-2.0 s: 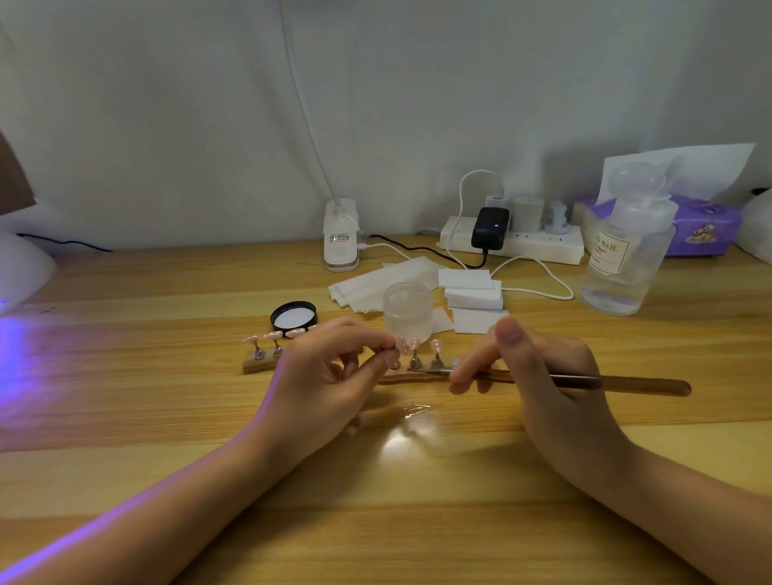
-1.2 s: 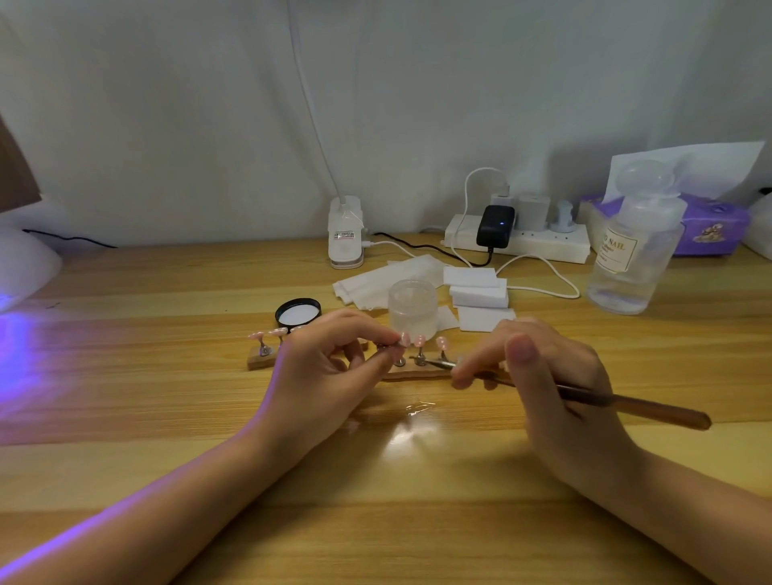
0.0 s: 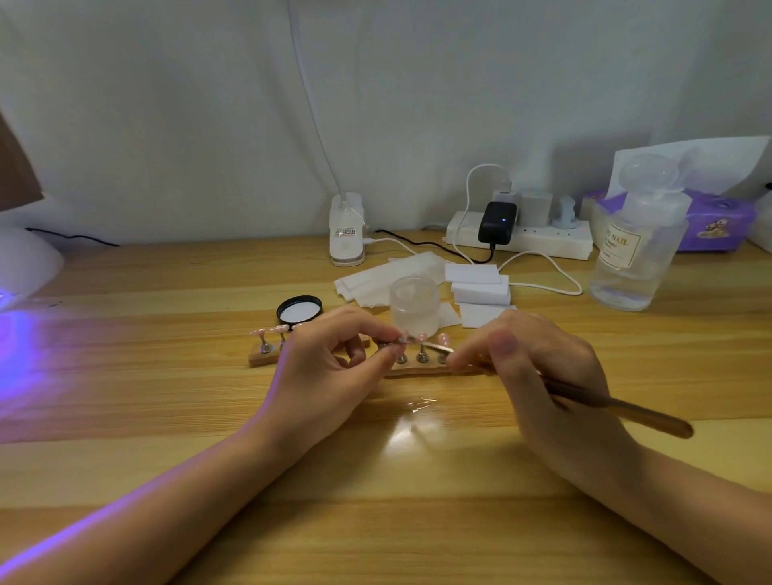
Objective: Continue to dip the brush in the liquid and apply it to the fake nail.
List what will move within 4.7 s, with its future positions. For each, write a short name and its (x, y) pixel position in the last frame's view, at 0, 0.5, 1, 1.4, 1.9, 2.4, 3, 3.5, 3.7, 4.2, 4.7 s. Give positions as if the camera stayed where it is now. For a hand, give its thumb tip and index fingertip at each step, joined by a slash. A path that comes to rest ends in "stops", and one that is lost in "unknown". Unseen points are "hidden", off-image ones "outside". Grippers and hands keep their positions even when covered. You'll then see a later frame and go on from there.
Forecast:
wooden-handled nail brush: (552, 386) (544, 380) (551, 377) (568, 377) (546, 368) (562, 378) (535, 372) (543, 367) (535, 383) (546, 391) (546, 371)
left hand: (402, 350)/(412, 334) (403, 348)/(406, 333) (400, 337)/(410, 317) (396, 337)/(408, 309) (402, 339)/(409, 309) (400, 340)/(409, 314) (402, 343)/(409, 327) (404, 344)/(408, 332) (404, 344)/(407, 329) (406, 344)/(407, 332) (404, 345)/(407, 336)
right hand: (496, 317)/(443, 350) (477, 324)/(439, 356) (499, 310)/(454, 329) (524, 307)/(460, 352) (482, 324)/(442, 347) (487, 327)/(450, 363) (478, 329)/(436, 342) (491, 315)/(446, 339) (477, 329)/(433, 347) (485, 332)/(437, 361) (491, 322)/(442, 347)

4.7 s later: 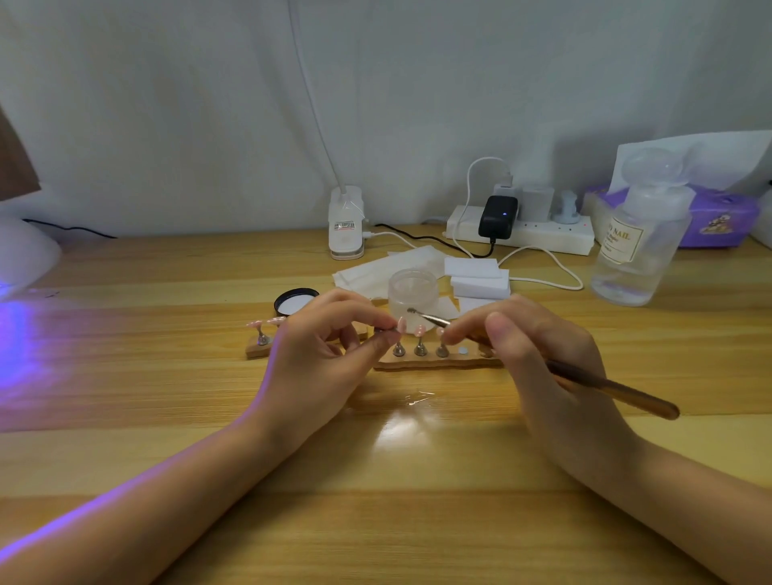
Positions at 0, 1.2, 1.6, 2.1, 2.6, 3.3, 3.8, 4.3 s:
wooden-handled nail brush: (545, 362) (572, 372) (576, 372) (537, 366) (546, 368) (542, 361) (540, 378) (539, 372)
left hand: (402, 337)/(405, 327) (396, 331)/(409, 307) (397, 335)/(411, 315) (399, 337)/(413, 319) (399, 335)/(411, 314) (397, 331)/(412, 309) (399, 335)/(407, 320) (401, 338)/(406, 320)
right hand: (490, 312)/(440, 338) (511, 310)/(453, 348) (522, 305)/(461, 345) (492, 311)/(441, 333) (495, 313)/(443, 350) (502, 309)/(444, 337) (487, 318)/(438, 335) (489, 312)/(438, 340)

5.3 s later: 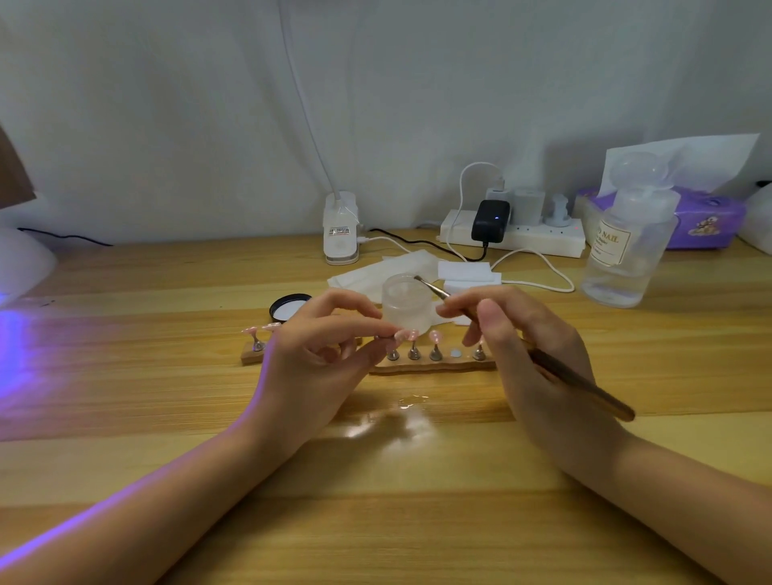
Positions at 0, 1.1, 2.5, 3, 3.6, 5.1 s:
wooden-handled nail brush: (525, 349) (523, 329) (554, 325) (512, 347) (546, 287) (423, 236)
pink fake nail on metal stand: (401, 337) (453, 322) (455, 342) stops
pink fake nail on metal stand: (479, 351) hidden (486, 336) (432, 343) (384, 321) (373, 309)
left hand: (400, 342)/(405, 318) (409, 354)/(410, 333) (397, 366)/(402, 319) (420, 360)/(420, 335) (386, 327)/(394, 316) (378, 321)/(386, 306)
right hand: (480, 299)/(440, 298) (441, 328)/(457, 297) (478, 329)/(490, 304) (427, 352)/(440, 316) (510, 237)/(452, 249) (375, 235)/(407, 255)

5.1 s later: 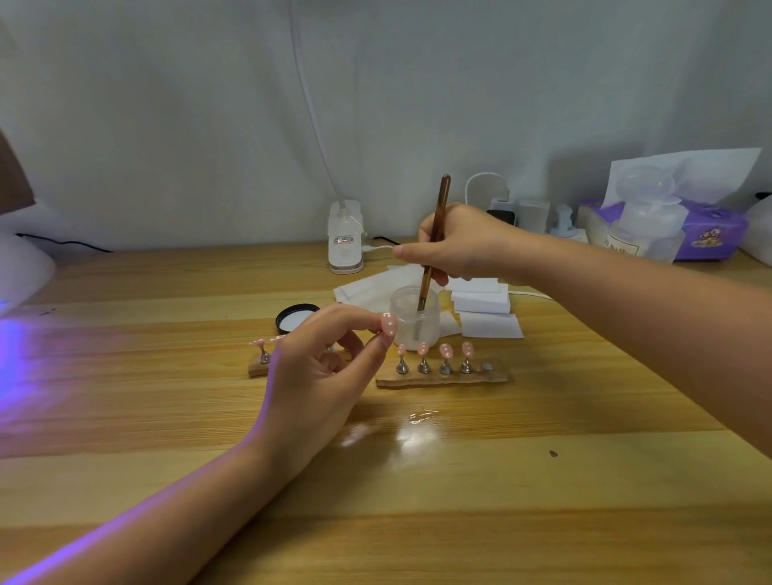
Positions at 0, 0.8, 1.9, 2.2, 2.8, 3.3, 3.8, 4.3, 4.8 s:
wooden-handled nail brush: (433, 248) (512, 249) (554, 381) (569, 378) (573, 395) (580, 395) (576, 389) (563, 391) (561, 383)
pink fake nail on metal stand: (387, 324) (393, 328) (413, 347) (412, 348) (415, 351) (414, 351) (415, 351) (413, 352) (409, 347)
left hand: (392, 337)/(399, 321) (396, 343)/(402, 322) (414, 360)/(422, 343) (410, 362)/(420, 343) (412, 364)/(423, 342) (408, 366)/(420, 346) (412, 363)/(423, 343) (410, 363)/(423, 342) (409, 358)/(414, 344)
right hand: (385, 247)/(417, 267) (485, 215)/(480, 252) (517, 323)/(468, 348) (532, 317)/(480, 348) (522, 328)/(472, 366) (539, 327)/(481, 370) (532, 321)/(481, 357) (529, 324)/(473, 357) (529, 321)/(473, 347)

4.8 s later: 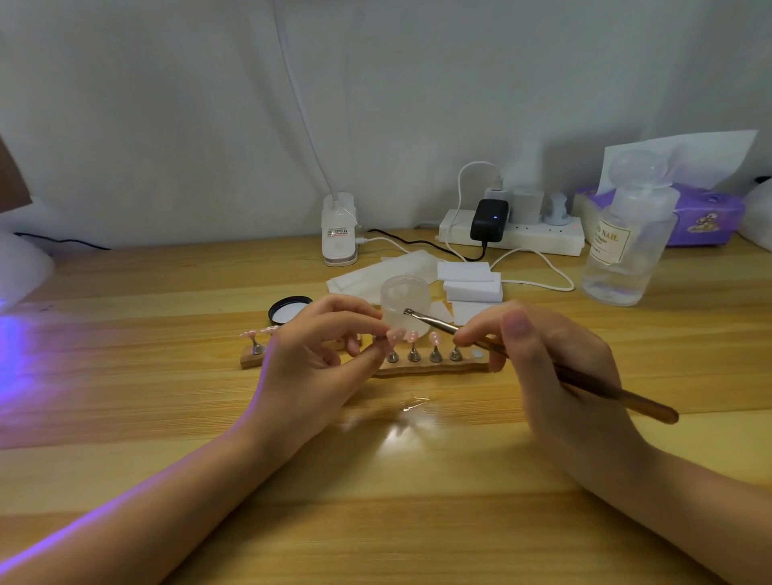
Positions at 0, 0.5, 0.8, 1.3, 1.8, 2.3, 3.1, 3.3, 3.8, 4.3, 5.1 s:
wooden-handled nail brush: (542, 364) (544, 385) (523, 376) (540, 381) (546, 381) (549, 375) (542, 378) (543, 381) (538, 383) (553, 384) (549, 378)
left hand: (396, 345)/(400, 331) (397, 348)/(402, 333) (397, 348)/(403, 334) (396, 350)/(402, 333) (400, 351)/(403, 339) (398, 350)/(402, 337) (397, 344)/(406, 326) (394, 347)/(405, 323) (394, 343)/(411, 323) (391, 340)/(411, 322) (386, 334)/(405, 315)
right hand: (509, 303)/(456, 332) (510, 316)/(452, 354) (487, 316)/(438, 344) (501, 316)/(447, 357) (497, 316)/(452, 362) (509, 312)/(457, 351) (513, 311)/(450, 347) (493, 317)/(452, 360) (500, 315)/(447, 355) (510, 310)/(455, 356) (502, 315)/(454, 365)

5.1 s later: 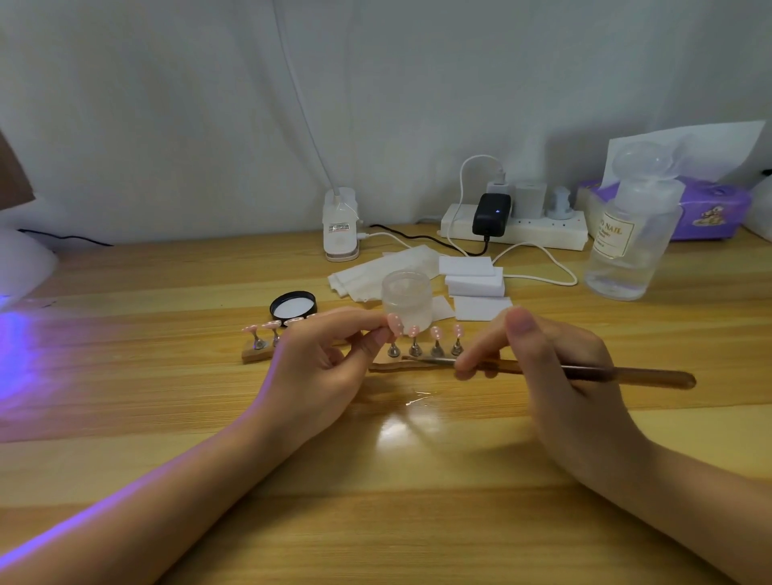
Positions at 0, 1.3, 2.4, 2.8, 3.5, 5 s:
wooden-handled nail brush: (550, 370) (545, 366) (537, 355) (536, 356) (538, 347) (543, 319)
pink fake nail on metal stand: (394, 324) (392, 323) (392, 319) (392, 320) (396, 324) (469, 316)
left hand: (387, 328)/(405, 309) (385, 329)/(403, 316) (393, 328)/(409, 308) (394, 333)/(411, 307) (391, 332)/(410, 309) (415, 353)/(404, 308)
right hand: (503, 308)/(455, 358) (507, 308)/(452, 356) (490, 293)/(449, 338) (499, 304)/(446, 343) (506, 297)/(451, 330) (463, 316)/(481, 290)

